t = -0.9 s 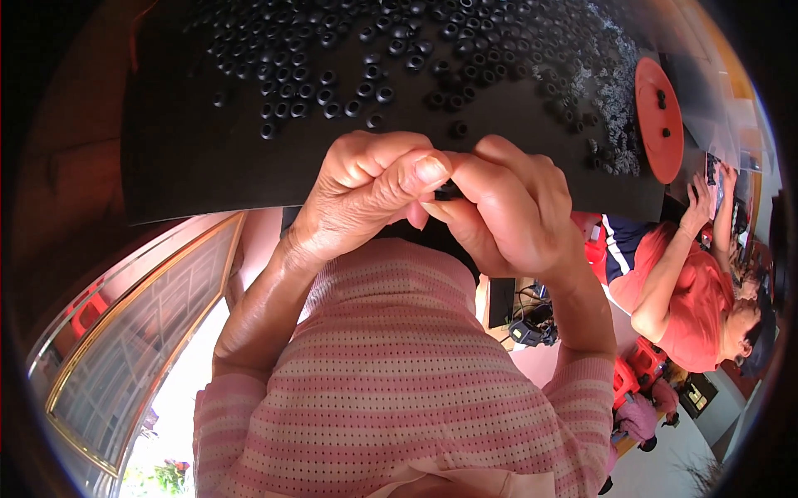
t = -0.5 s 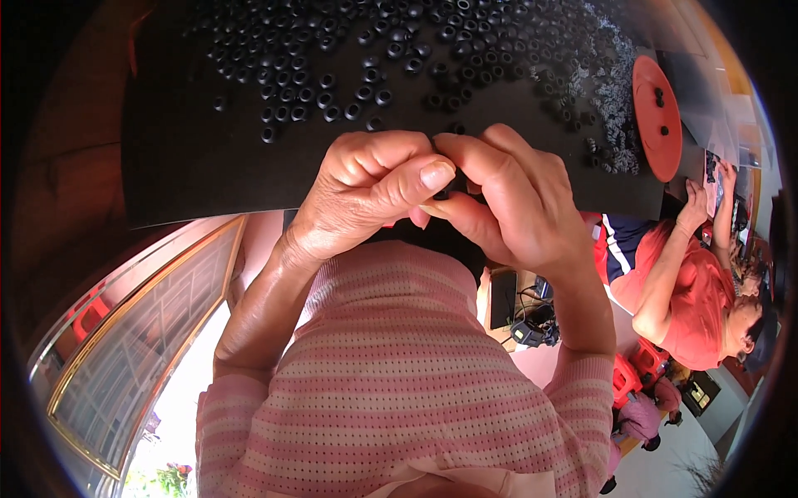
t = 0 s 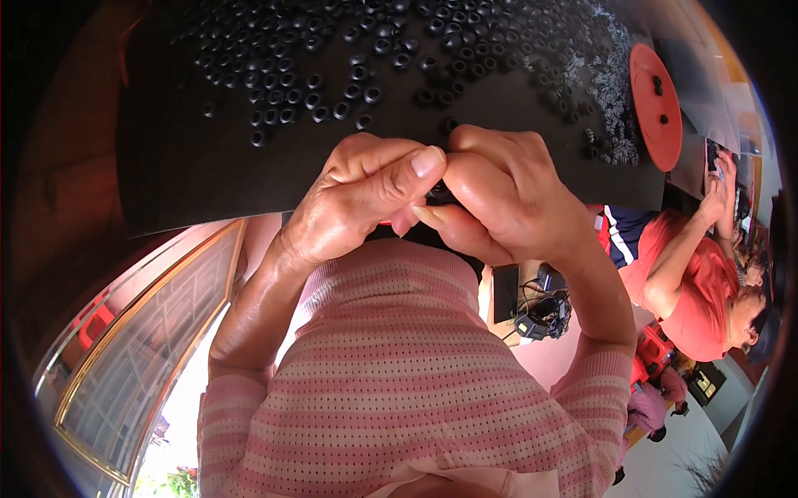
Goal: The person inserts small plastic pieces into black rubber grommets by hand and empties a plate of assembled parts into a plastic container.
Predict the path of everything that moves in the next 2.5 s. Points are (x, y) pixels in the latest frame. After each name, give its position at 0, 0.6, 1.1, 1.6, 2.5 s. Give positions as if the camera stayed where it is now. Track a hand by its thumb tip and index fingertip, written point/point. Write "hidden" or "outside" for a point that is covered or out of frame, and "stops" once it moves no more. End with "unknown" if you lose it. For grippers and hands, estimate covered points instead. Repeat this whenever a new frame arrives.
black rubber grommet: (439, 193) (616, 133) (674, 118) stops
left hand: (436, 145)/(421, 210) (420, 150)/(418, 215) (461, 200)/(435, 219) (466, 200)/(438, 215) (466, 189)/(434, 215)
right hand: (428, 205)/(464, 192) (624, 113)/(630, 115) (595, 101)/(600, 96) (532, 96)/(533, 76) (525, 74)/(536, 74)

